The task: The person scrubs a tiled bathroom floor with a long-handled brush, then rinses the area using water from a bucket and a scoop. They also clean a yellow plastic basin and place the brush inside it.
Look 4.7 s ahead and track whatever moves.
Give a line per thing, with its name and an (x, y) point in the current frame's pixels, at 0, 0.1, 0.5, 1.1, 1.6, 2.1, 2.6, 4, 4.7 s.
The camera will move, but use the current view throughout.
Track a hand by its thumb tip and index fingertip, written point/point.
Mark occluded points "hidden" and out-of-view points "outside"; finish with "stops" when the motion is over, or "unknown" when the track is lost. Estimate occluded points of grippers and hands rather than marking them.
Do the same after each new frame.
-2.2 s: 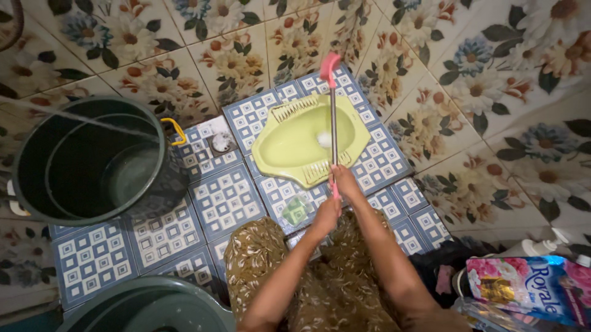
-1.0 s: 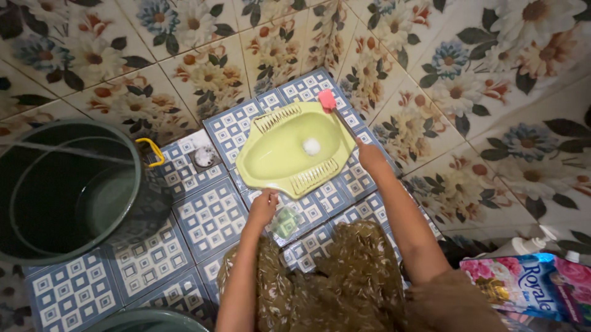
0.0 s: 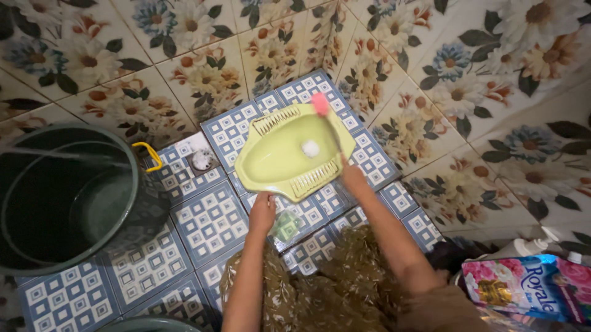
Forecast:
long-handled brush with pink head: (333, 135) (313, 141) (293, 155) (314, 149) (301, 161) (338, 146) (389, 164) (405, 186) (387, 190)
left hand: (272, 196)/(271, 193) (271, 197)/(270, 194) (267, 201)/(266, 196) (262, 204)/(257, 198) (260, 204)/(256, 198) (260, 206)/(257, 200) (264, 204)/(260, 198) (275, 200)/(273, 194) (272, 204)/(271, 196)
right hand: (348, 168)/(343, 149) (343, 168)/(336, 151) (327, 180)/(317, 164) (340, 183)/(331, 169) (343, 187)/(332, 172) (354, 181)/(348, 161) (407, 201)/(404, 184) (441, 232)/(437, 212) (419, 234)/(409, 217)

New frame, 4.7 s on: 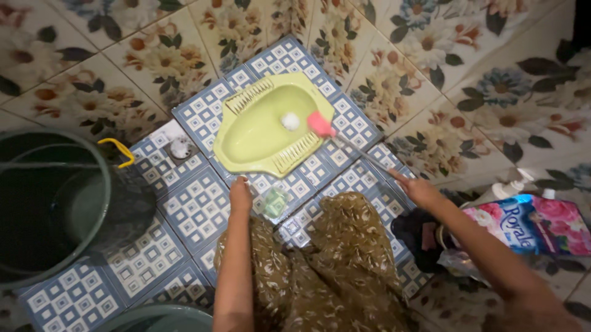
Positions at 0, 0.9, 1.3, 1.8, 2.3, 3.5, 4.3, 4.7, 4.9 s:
long-handled brush with pink head: (360, 153) (284, 175) (275, 131) (232, 146) (240, 126) (313, 97) (365, 126) (370, 131) (370, 148)
left hand: (249, 186)/(247, 178) (229, 177)/(234, 182) (223, 179)/(224, 180) (223, 181)/(222, 180) (221, 183)/(218, 180) (225, 185)/(222, 182) (259, 184)/(256, 185) (274, 194)/(274, 195) (271, 199)/(271, 199)
right hand: (395, 190)/(384, 175) (338, 186)/(320, 175) (316, 157)/(299, 143) (269, 146)/(256, 141) (262, 145)/(249, 137) (321, 119)/(319, 114) (380, 161)/(378, 149) (383, 163)/(382, 154) (384, 186)/(385, 172)

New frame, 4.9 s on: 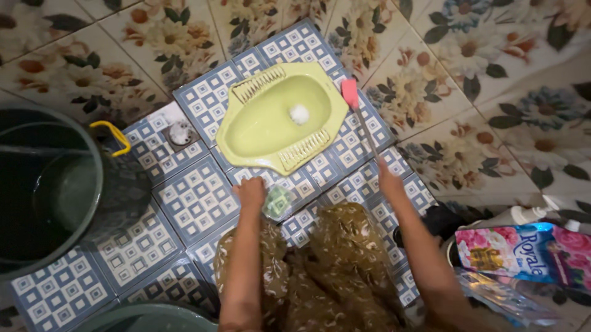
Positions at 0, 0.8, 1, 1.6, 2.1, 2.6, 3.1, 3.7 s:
long-handled brush with pink head: (366, 132) (378, 157) (377, 158) (363, 151) (359, 153) (362, 192) (329, 221) (329, 194)
small clear packet of green soap: (276, 202) (283, 209) (279, 212) (341, 198) (359, 203) (350, 210) stops
left hand: (260, 187)/(261, 187) (296, 226)/(266, 203) (278, 215)/(270, 204) (336, 205)/(338, 185) (365, 207)/(364, 189) (288, 187)/(285, 177) (288, 263)/(282, 254) (290, 277)/(285, 269)
right hand: (379, 173)/(381, 158) (392, 198)/(395, 181) (393, 199)/(395, 182) (383, 189)/(384, 172) (377, 193)/(377, 177) (381, 238)/(378, 216) (337, 244)/(333, 257) (332, 227)/(334, 215)

